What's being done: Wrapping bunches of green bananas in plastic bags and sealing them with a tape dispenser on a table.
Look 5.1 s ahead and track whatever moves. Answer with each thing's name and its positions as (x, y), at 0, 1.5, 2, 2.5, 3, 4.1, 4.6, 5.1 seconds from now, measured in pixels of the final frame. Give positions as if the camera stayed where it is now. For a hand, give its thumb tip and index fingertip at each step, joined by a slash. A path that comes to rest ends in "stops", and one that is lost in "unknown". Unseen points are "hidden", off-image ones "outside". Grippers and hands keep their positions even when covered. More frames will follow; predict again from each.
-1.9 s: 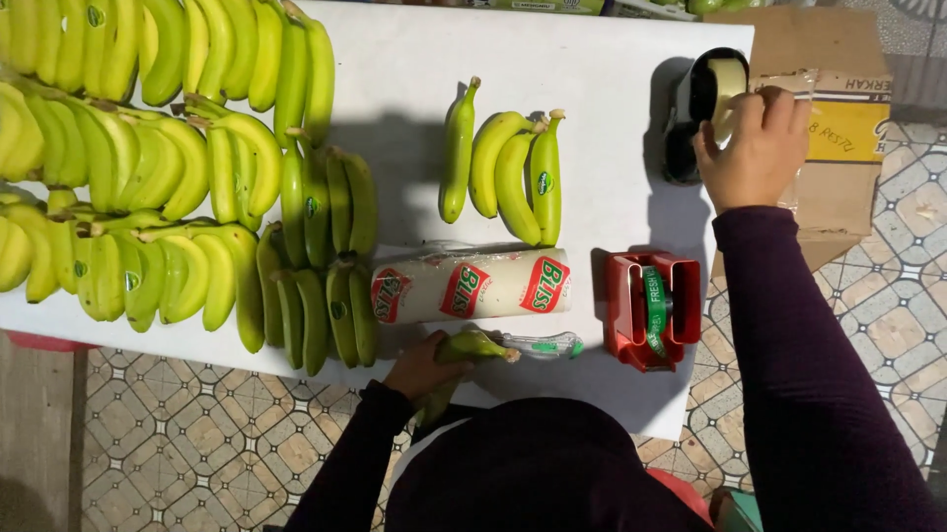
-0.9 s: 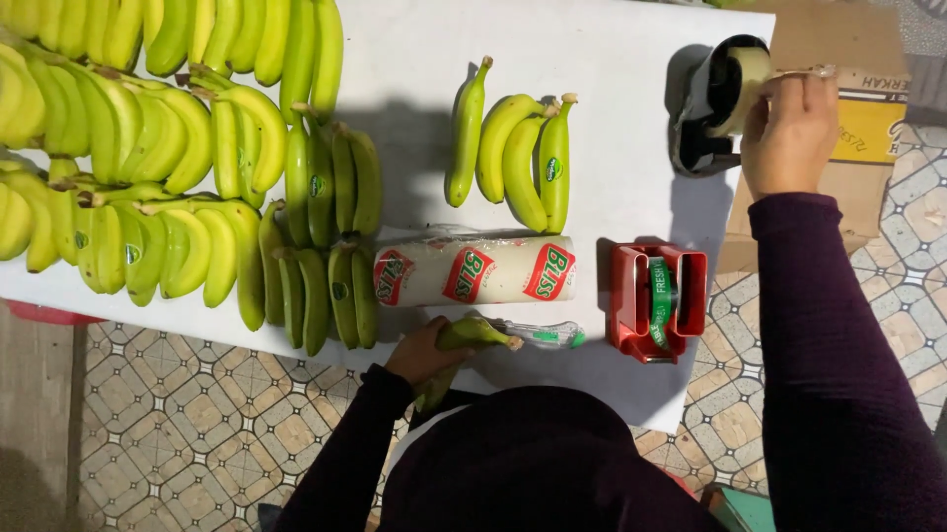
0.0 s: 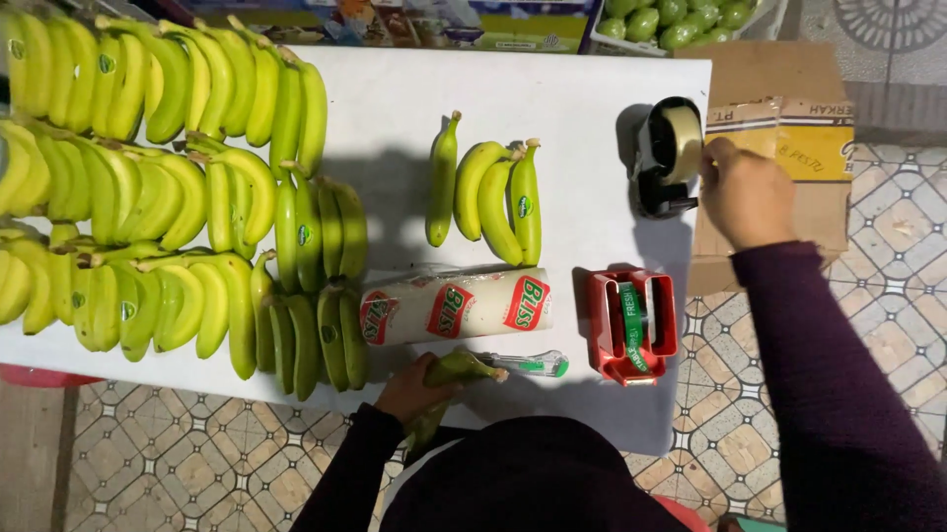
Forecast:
plastic-wrapped banana bunch: (448, 378) (446, 381) (440, 376) (442, 379) (440, 381) (428, 390) (476, 368) (486, 439)
black tape dispenser with clear tape: (669, 155) (664, 157) (651, 164) (653, 163) (654, 167) (653, 179) stops
left hand: (461, 387)/(442, 365) (456, 397)/(451, 370) (454, 392)/(448, 361) (453, 394)/(448, 366) (452, 394)/(450, 370) (439, 383)/(448, 338) (459, 350)/(498, 330) (480, 443)/(493, 399)
right hand: (709, 155)/(712, 165) (699, 197)/(722, 174) (701, 205)/(724, 199) (683, 207)/(713, 215) (693, 198)/(712, 196) (690, 244)/(707, 241) (657, 305)/(673, 306) (552, 426)/(544, 423)

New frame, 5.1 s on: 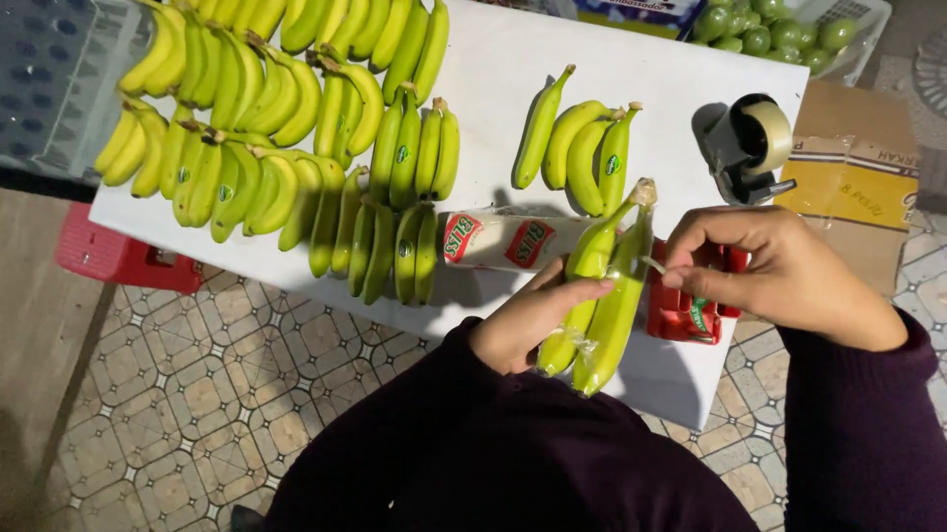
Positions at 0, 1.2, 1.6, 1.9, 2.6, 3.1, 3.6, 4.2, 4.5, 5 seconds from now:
plastic-wrapped banana bunch: (604, 293) (633, 312) (626, 307) (623, 305) (666, 313) (612, 309) (590, 305) (602, 293) (603, 249) (584, 179)
black tape dispenser with clear tape: (749, 148) (749, 148) (749, 148) (749, 148) (749, 148) (744, 148) (740, 127) (748, 127) (737, 133) (737, 133)
left hand: (610, 280)/(606, 271) (639, 337)/(645, 278) (641, 331)/(637, 274) (627, 329)/(631, 289) (664, 341)/(657, 342) (595, 326)/(615, 299) (577, 328)/(600, 294) (597, 313)/(609, 293) (586, 224)/(602, 232) (582, 167)/(567, 119)
right hand: (671, 284)/(664, 281) (688, 261)/(711, 247) (660, 243)/(692, 240) (638, 242)/(648, 224) (704, 244)/(653, 236) (773, 170)/(764, 185) (753, 147)/(761, 168) (771, 184)/(776, 188) (752, 186)/(752, 190) (758, 217)/(756, 204)

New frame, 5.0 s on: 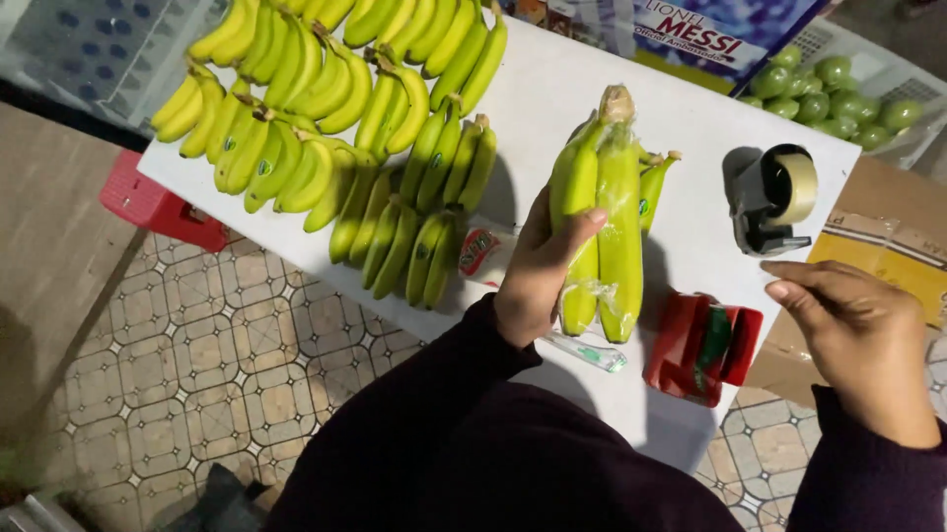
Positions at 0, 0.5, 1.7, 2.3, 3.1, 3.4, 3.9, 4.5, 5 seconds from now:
plastic-wrapped banana bunch: (601, 222) (592, 226) (585, 280) (530, 281) (548, 65) (537, 71) stops
pair of green bananas with sticker: (651, 185) (651, 185) (651, 185) (651, 185) (651, 185) (651, 185) (625, 178) (641, 172) (497, 253)
left hand: (600, 210)/(596, 160) (551, 204)/(600, 197) (550, 254)/(558, 217) (527, 290)/(504, 252) (288, 282)/(293, 279) (309, 238)/(317, 234) (398, 241)/(407, 236) (476, 253)/(483, 224) (506, 213)/(511, 208)
right hand: (770, 289)/(771, 276) (664, 346)/(654, 237) (650, 289)/(665, 236) (516, 338)/(513, 312) (517, 102)/(570, 90) (594, 138)/(632, 106) (586, 223)/(648, 199) (592, 223)/(675, 171) (518, 298)/(548, 216)

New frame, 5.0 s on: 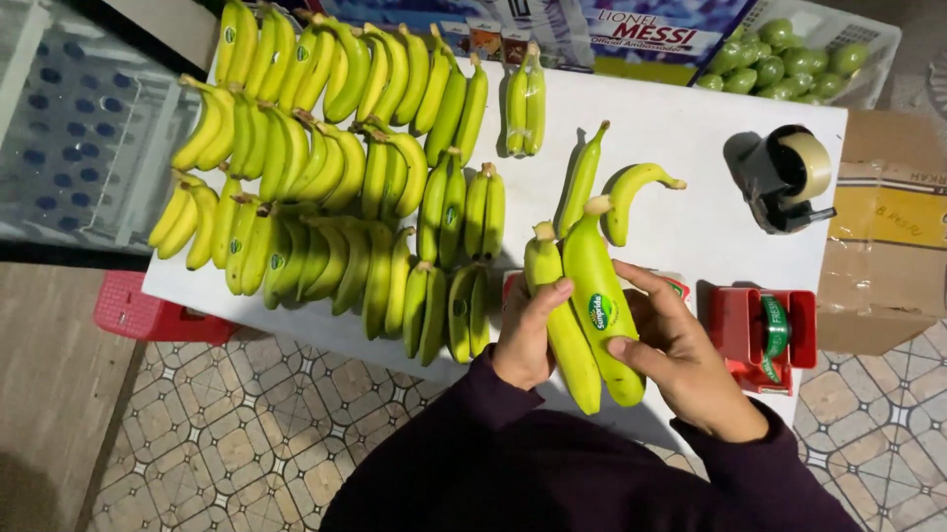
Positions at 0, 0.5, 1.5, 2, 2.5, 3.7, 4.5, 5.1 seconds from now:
pair of green bananas with sticker: (586, 313) (540, 340) (539, 369) (500, 359) (508, 367) (668, 416) (640, 402) (605, 394)
green and clear box cutter: (649, 366) (649, 366) (649, 366) (649, 366) (635, 363) (694, 380) (694, 380) (696, 302)
red tape dispenser with green tape: (761, 337) (761, 337) (761, 337) (761, 337) (761, 337) (761, 337) (760, 289) (760, 288)
left hand: (578, 269)/(574, 259) (535, 308)/(534, 283) (533, 376)/(561, 294) (479, 337)/(501, 276) (487, 326)/(485, 307) (663, 419)/(638, 361) (620, 415)/(591, 359) (588, 408)/(557, 352)
right hand: (611, 348)/(616, 260) (566, 359)/(574, 284) (555, 440)/(558, 311) (524, 422)/(540, 321) (615, 380)/(615, 350) (673, 467)/(672, 389) (726, 342)/(771, 329) (680, 345)/(699, 312)

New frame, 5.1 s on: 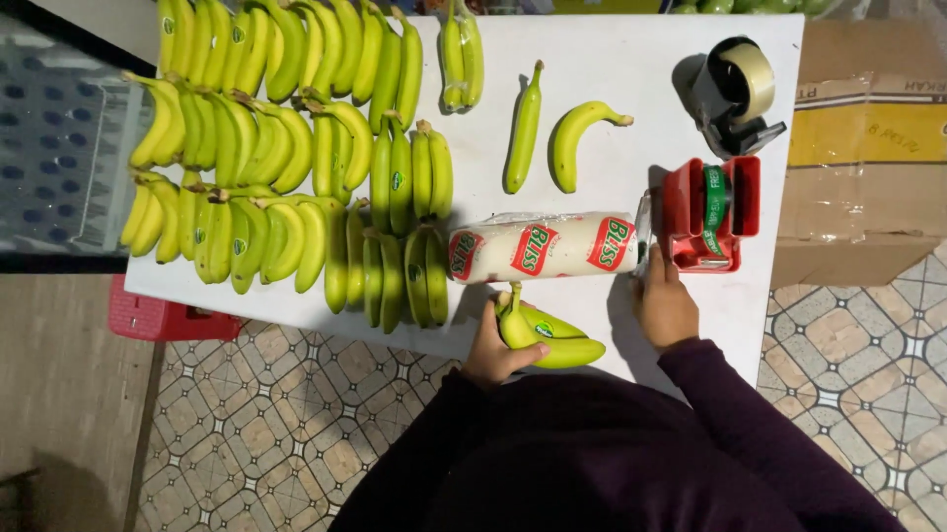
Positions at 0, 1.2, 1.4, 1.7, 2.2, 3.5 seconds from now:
pair of green bananas with sticker: (546, 335) (592, 321) (639, 320) (665, 291) (672, 311) (672, 311)
green and clear box cutter: (645, 236) (646, 187) stops
left hand: (541, 354)/(510, 302) (587, 345)/(560, 292) (635, 354)/(618, 290) (650, 326)/(625, 270) (568, 284)/(563, 261) (696, 263)/(682, 251)
right hand: (638, 284)/(655, 248) (636, 291)/(634, 300) (662, 319)/(658, 311) (681, 302)/(706, 281) (724, 240)/(719, 246) (734, 393)/(732, 387)

